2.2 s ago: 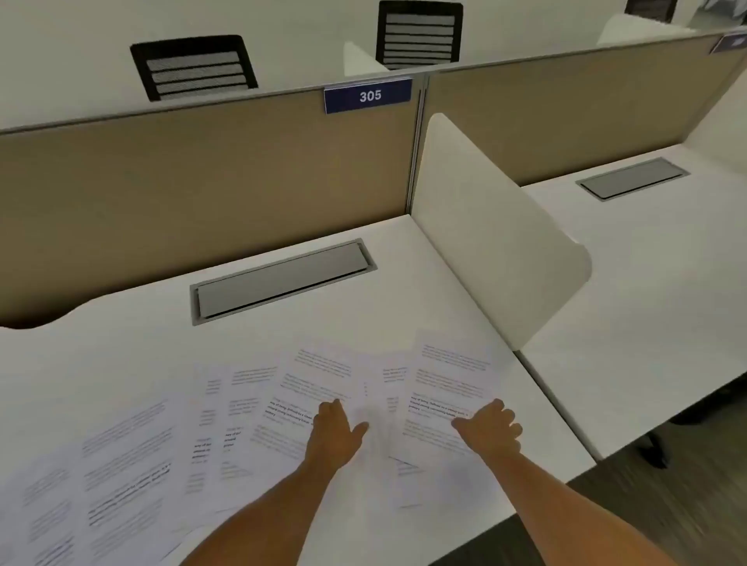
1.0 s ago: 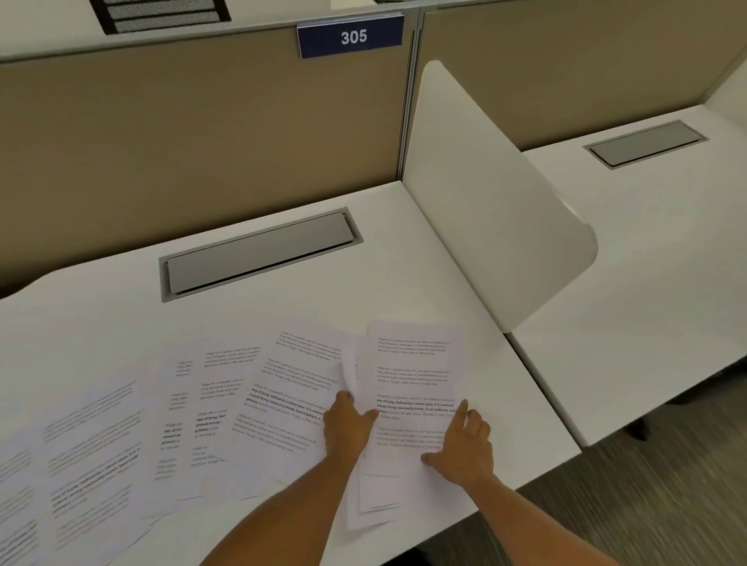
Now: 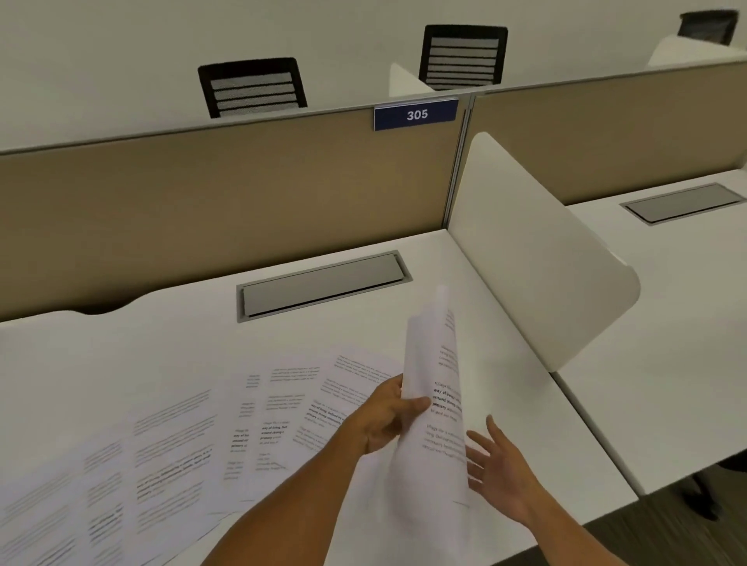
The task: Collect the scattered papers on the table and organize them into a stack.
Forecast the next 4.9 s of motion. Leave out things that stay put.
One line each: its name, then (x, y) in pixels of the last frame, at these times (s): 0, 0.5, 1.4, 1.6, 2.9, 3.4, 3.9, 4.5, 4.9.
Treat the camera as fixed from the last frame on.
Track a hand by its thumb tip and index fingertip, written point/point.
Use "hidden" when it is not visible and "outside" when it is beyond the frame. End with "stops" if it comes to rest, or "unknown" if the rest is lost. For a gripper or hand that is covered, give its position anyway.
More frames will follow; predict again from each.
stack of printed white papers: (432, 422) (384, 425) (355, 414) (352, 412) (343, 407) (317, 412) (293, 422) stops
left hand: (438, 404)/(435, 384) (364, 404)/(355, 386) (321, 407)/(311, 389) (328, 412)/(305, 393) (322, 406)/(289, 394) (284, 402)/(267, 392) (260, 429)/(249, 425) (256, 434)/(235, 424) (253, 432)/(236, 425)
right hand: (480, 419)/(461, 433) (422, 425)/(413, 423) (376, 422)/(379, 417) (373, 418)/(392, 412) (372, 420)/(364, 399) (345, 413)/(343, 394) (321, 420)/(327, 416) (310, 419)/(328, 405) (307, 420)/(322, 407)

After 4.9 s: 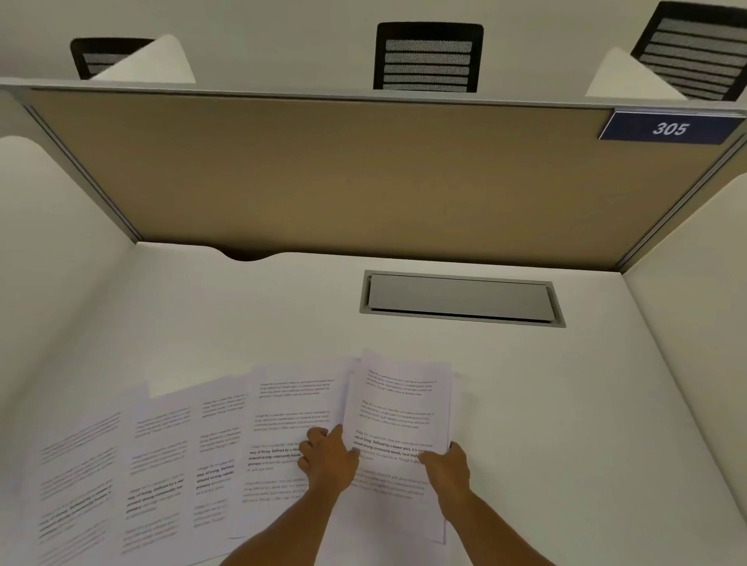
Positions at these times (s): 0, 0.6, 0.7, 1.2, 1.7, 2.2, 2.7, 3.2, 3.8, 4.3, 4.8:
stack of printed white papers: (397, 452) (391, 447) (393, 451) (406, 463) (382, 479) (328, 458) (294, 450) (292, 447) (291, 450) (262, 483) (226, 492)
left hand: (358, 446)/(341, 429) (362, 450)/(338, 419) (368, 454)/(353, 423) (376, 467)/(364, 438) (344, 476)/(313, 452) (285, 453)/(273, 446) (250, 450)/(245, 441) (246, 449)/(239, 439) (258, 451)/(254, 442) (228, 488)/(217, 472) (185, 498)/(177, 483)
right hand: (417, 460)/(433, 447) (406, 451)/(432, 429) (407, 453)/(432, 436) (427, 480)/(430, 458) (412, 478)/(411, 450) (354, 455)/(362, 430) (320, 448)/(327, 431) (316, 445)/(335, 426) (309, 448)/(321, 429) (290, 480)/(289, 454) (250, 489)/(254, 470)

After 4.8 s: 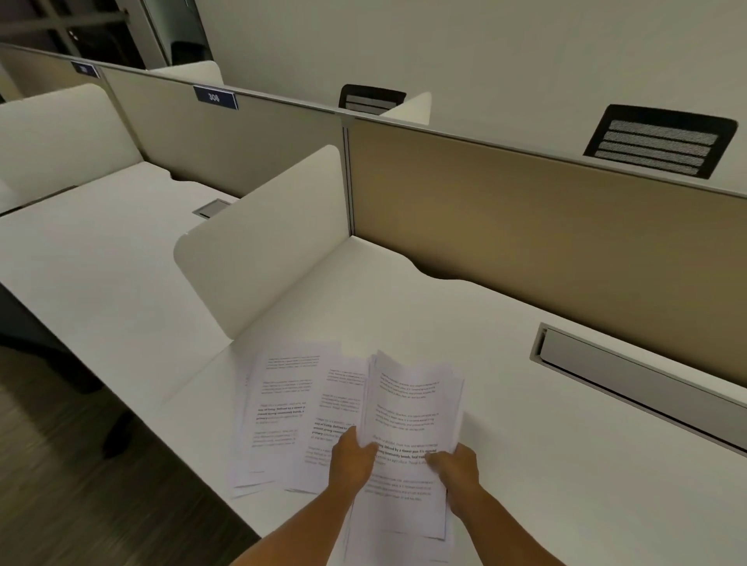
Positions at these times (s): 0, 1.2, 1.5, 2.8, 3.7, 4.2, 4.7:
stack of printed white papers: (404, 457) (378, 430) (378, 426) (369, 422) (294, 413) stops
left hand: (376, 444)/(367, 430) (340, 412)/(331, 416) (344, 410)/(330, 409) (344, 421)/(340, 403) (266, 407)/(257, 391) (267, 408)/(259, 400) (273, 400)/(256, 401)
right hand: (424, 465)/(428, 452) (406, 424)/(431, 417) (402, 420)/(423, 413) (396, 418)/(397, 406) (320, 395)/(324, 385) (319, 397)/(315, 388) (324, 391)/(344, 381)

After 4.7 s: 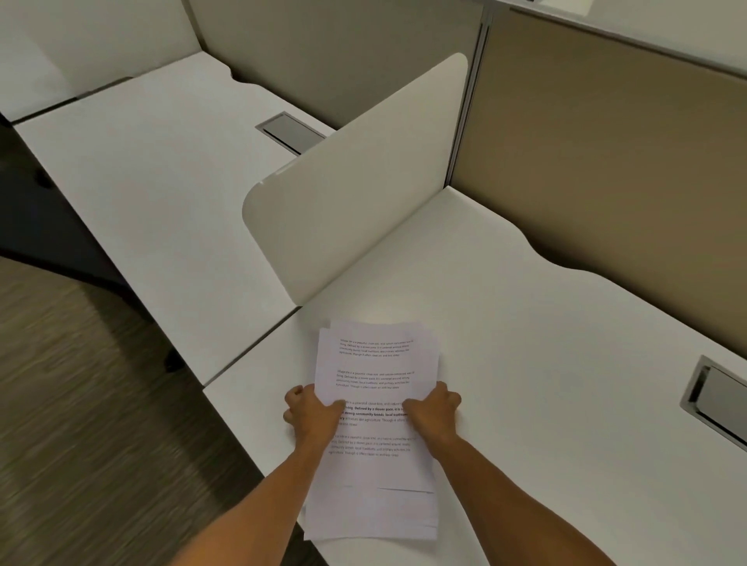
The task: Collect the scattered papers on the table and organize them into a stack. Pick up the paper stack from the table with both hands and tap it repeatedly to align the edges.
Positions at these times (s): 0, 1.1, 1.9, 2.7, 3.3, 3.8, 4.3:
stack of printed white papers: (375, 420) (375, 436) (489, 459) outside outside outside outside
left hand: (344, 401)/(324, 395) (348, 419)/(341, 398) (450, 440)/(441, 400) outside/(627, 550) outside outside outside/(661, 555)
right hand: (408, 405)/(430, 392) (398, 411)/(416, 398) (544, 451)/(549, 431) outside outside outside outside

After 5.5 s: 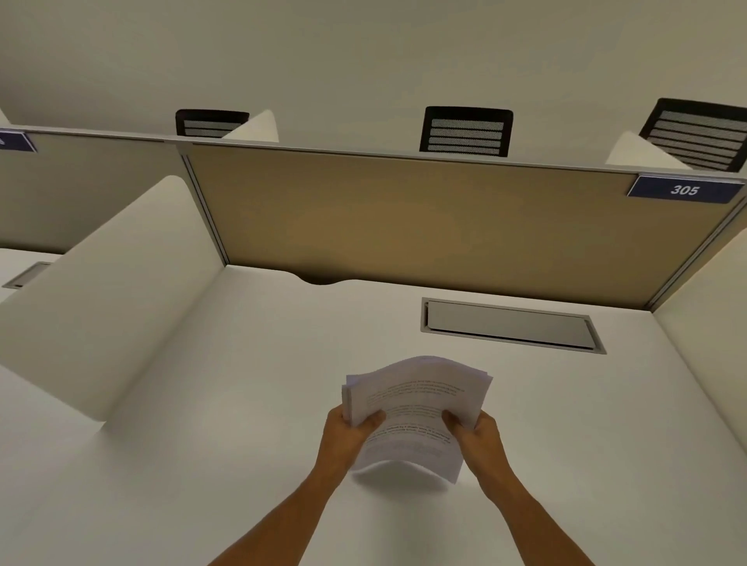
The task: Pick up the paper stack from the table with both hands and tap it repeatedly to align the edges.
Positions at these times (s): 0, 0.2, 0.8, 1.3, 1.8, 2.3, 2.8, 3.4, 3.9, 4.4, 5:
left hand: (384, 412)/(376, 396) (385, 427)/(381, 409) (366, 354)/(359, 336) (372, 385)/(372, 392) (359, 397)/(362, 392) (351, 411)/(353, 398) (356, 413)/(356, 400) (355, 416)/(355, 403) (360, 415)/(359, 398) (357, 421)/(360, 407) (352, 420)/(356, 411)
right hand: (444, 413)/(441, 405) (437, 427)/(441, 410) (454, 406)/(445, 404) (457, 402)/(454, 402) (480, 416)/(475, 410) (476, 428)/(471, 418) (471, 427)/(472, 414) (468, 429)/(470, 416) (467, 425)/(468, 416) (469, 430)/(469, 417) (471, 433)/(466, 422)

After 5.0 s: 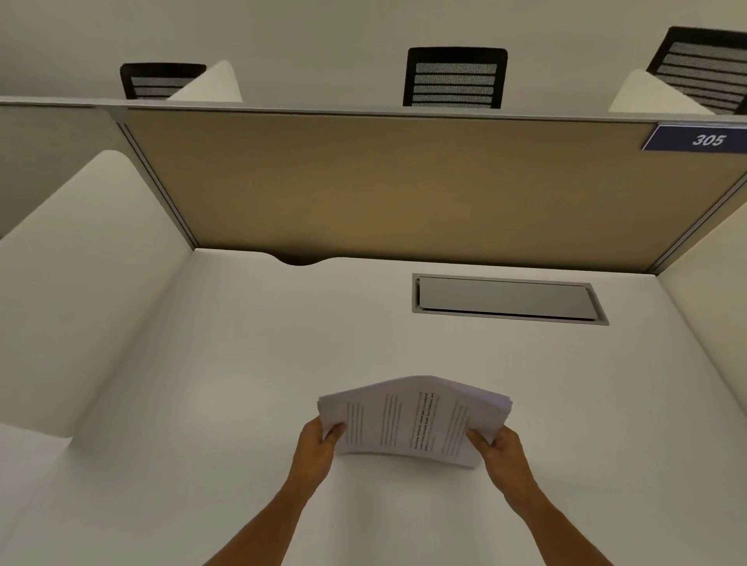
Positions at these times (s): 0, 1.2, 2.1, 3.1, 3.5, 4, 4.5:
left hand: (341, 424)/(345, 413) (404, 390)/(398, 349) (378, 396)/(372, 389) (389, 396)/(389, 383) (380, 387)/(382, 380) (382, 384)/(376, 375) (378, 391)/(381, 387)
right hand: (471, 431)/(465, 419) (459, 386)/(445, 375) (453, 410)/(448, 394) (454, 414)/(450, 401) (458, 407)/(454, 395) (466, 395)/(459, 381) (466, 399)/(456, 385)

